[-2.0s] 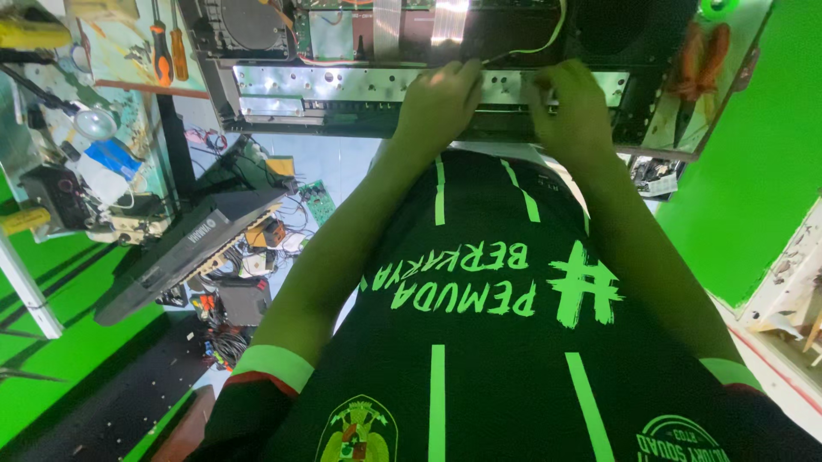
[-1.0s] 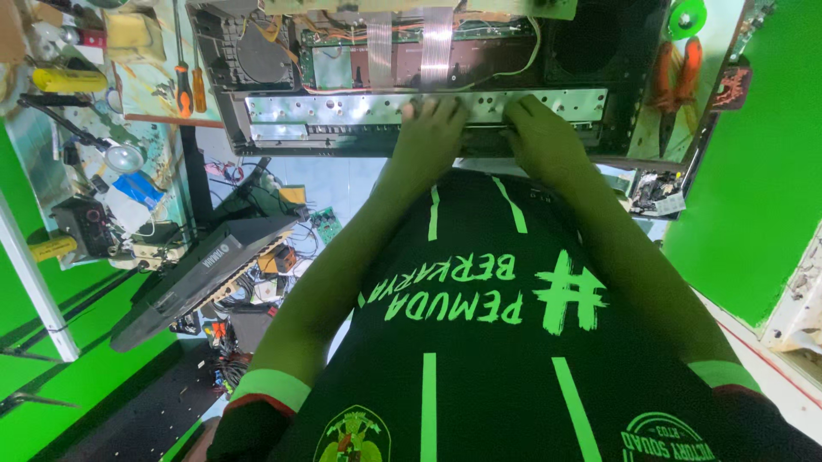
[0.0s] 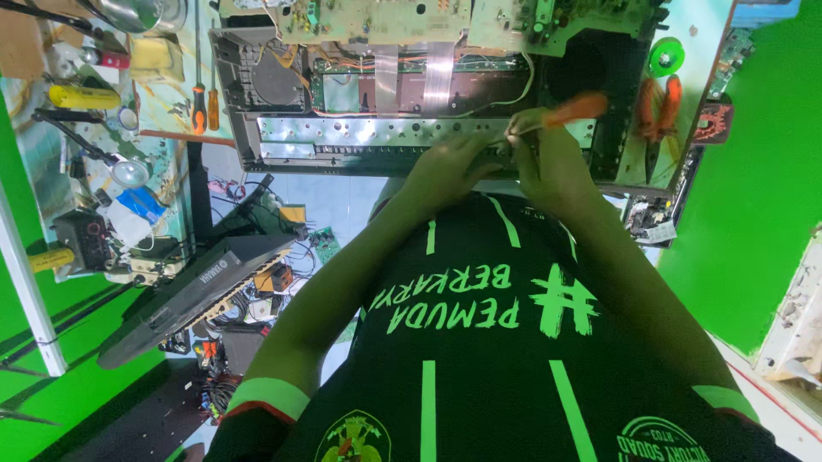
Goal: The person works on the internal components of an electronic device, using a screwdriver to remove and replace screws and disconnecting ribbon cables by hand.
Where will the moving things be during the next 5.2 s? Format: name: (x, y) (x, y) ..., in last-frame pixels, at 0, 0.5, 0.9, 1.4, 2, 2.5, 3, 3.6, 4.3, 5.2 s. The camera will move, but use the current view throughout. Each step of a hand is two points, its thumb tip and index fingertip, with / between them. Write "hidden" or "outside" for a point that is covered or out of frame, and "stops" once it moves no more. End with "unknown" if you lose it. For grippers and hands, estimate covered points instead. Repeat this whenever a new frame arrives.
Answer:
long screwdriver with translucent orange handle: (555, 117) (582, 145) (575, 132) (576, 112) (576, 114) (576, 115) (583, 112) (591, 114) (538, 93) (508, 109)
left hand: (495, 167)/(493, 138) (469, 138)/(462, 113) (470, 142)/(465, 113) (476, 145)/(471, 114) (472, 148)/(470, 117) (473, 148)/(469, 119) (476, 150)/(471, 119) (481, 148)/(478, 116) (473, 125)/(468, 112) (498, 124)/(503, 98)
right hand: (511, 142)/(516, 132) (503, 131)/(498, 125) (504, 119)/(501, 111) (506, 115)/(505, 110) (505, 121)/(501, 117) (505, 122)/(501, 118) (507, 120)/(505, 115) (514, 121)/(511, 116) (492, 120)/(494, 123) (488, 137)/(495, 127)

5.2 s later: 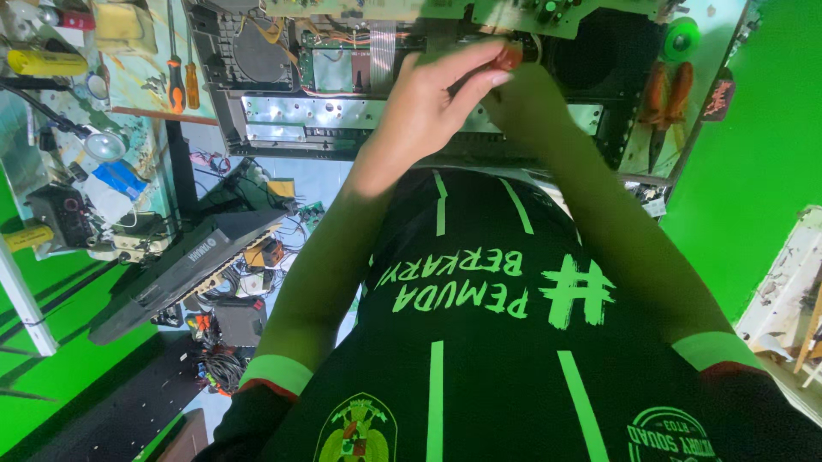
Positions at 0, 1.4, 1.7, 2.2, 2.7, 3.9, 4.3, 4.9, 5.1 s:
long screwdriver with translucent orange handle: (506, 59) (498, 60) (496, 68) (496, 74) (494, 94) (489, 80) (502, 68) (497, 82) (483, 80)
left hand: (497, 78)/(502, 46) (478, 96)/(499, 65) (494, 102)/(512, 84) (488, 89)/(503, 81) (480, 106)/(495, 85) (478, 88)/(496, 72) (492, 90)/(500, 49) (493, 90)/(506, 75) (485, 87)/(497, 75)
right hand: (484, 92)/(492, 81) (471, 97)/(489, 63) (507, 82)/(478, 56) (488, 88)/(478, 51) (504, 107)/(481, 84) (505, 89)/(476, 69) (499, 75)/(497, 57) (496, 83)/(477, 62) (478, 86)/(469, 66)

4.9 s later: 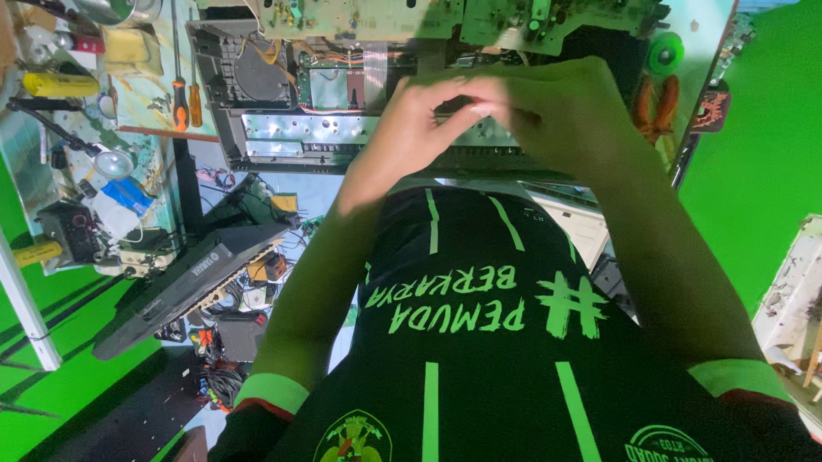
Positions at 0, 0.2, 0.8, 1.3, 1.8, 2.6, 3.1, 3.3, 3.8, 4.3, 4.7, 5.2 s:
long screwdriver with translucent orange handle: (477, 101) (463, 100) (403, 111) (438, 153) (450, 153) stops
left hand: (484, 109)/(496, 94) (477, 106)/(488, 94) (390, 110)/(397, 92) (414, 152)/(413, 144) (431, 138)/(428, 138) (456, 31)/(453, 22) outside outside outside outside outside (476, 72)/(484, 69)
right hand: (486, 102)/(466, 83) (468, 105)/(458, 87) (501, 146)/(489, 133) (521, 159)/(510, 145) (521, 140)/(525, 128) (525, 43)/(532, 28) outside outside outside outside outside (497, 72)/(500, 55)

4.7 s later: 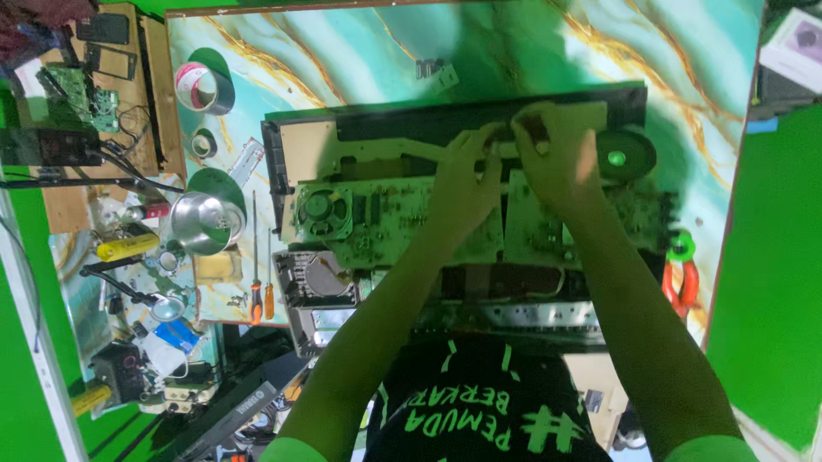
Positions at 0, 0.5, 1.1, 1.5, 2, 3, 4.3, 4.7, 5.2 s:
left hand: (494, 149)/(495, 126) (506, 289)/(509, 277) (498, 301)/(505, 299) (472, 291)/(476, 296) (471, 266)/(457, 258) (469, 261)/(459, 257) (516, 174)/(515, 150) (486, 115)/(469, 94) (490, 129)/(475, 104)
right hand: (516, 126)/(521, 119) (524, 294)/(524, 280) (514, 317)/(513, 304) (502, 295)/(502, 287) (494, 252)/(492, 241) (483, 247)/(491, 233) (534, 148)/(543, 131) (512, 82)/(513, 76) (503, 107)/(513, 93)

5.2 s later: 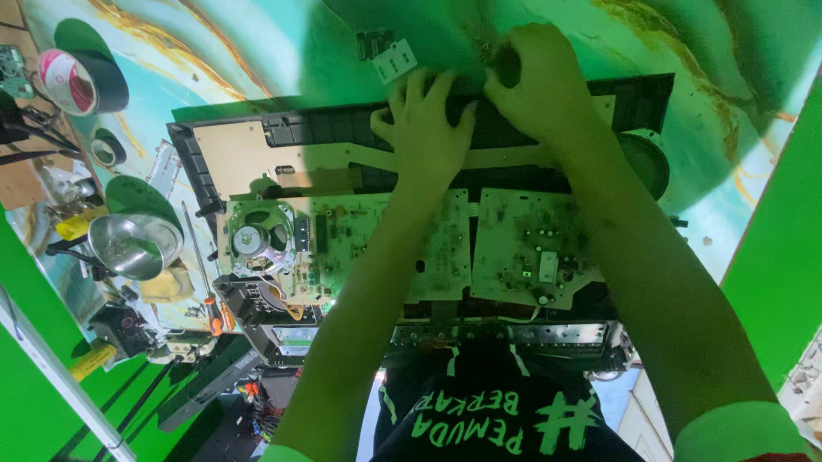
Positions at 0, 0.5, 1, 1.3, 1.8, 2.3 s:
left hand: (472, 108)/(453, 73) (471, 110)/(454, 72) (473, 105)/(454, 69) (473, 103)/(457, 69) (460, 114)/(462, 77) (488, 318)/(490, 298)
right hand: (489, 77)/(503, 58) (491, 81)/(502, 63) (482, 72)/(496, 61) (483, 65)/(496, 58) (494, 90)/(505, 76) (519, 313)/(519, 297)

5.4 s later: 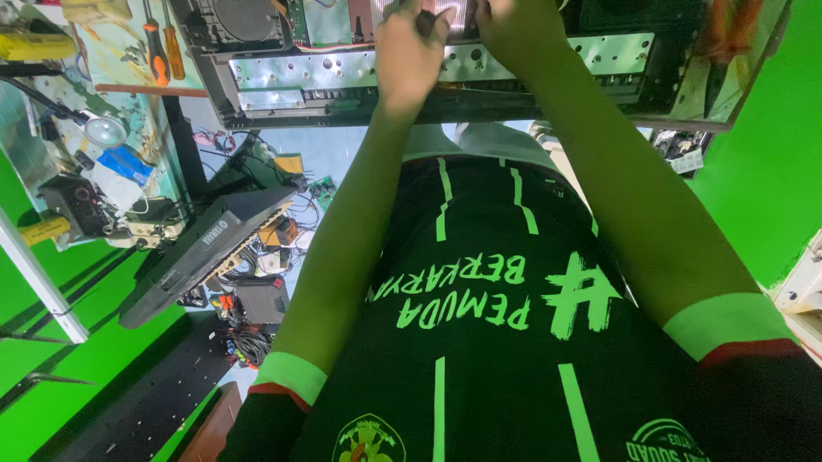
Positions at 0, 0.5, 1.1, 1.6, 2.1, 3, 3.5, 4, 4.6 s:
long screwdriver with translucent orange handle: (469, 85) (469, 85) (469, 85) (469, 85) (469, 85) (645, 86) (595, 3) (591, 28) (582, 31)
left hand: (456, 7)/(438, 2) (455, 7)/(437, 7) (442, 26)/(432, 4) (451, 91)/(462, 75) (466, 92)/(457, 93) (474, 61)/(475, 17) (466, 31)/outside (473, 25)/outside (474, 28)/outside

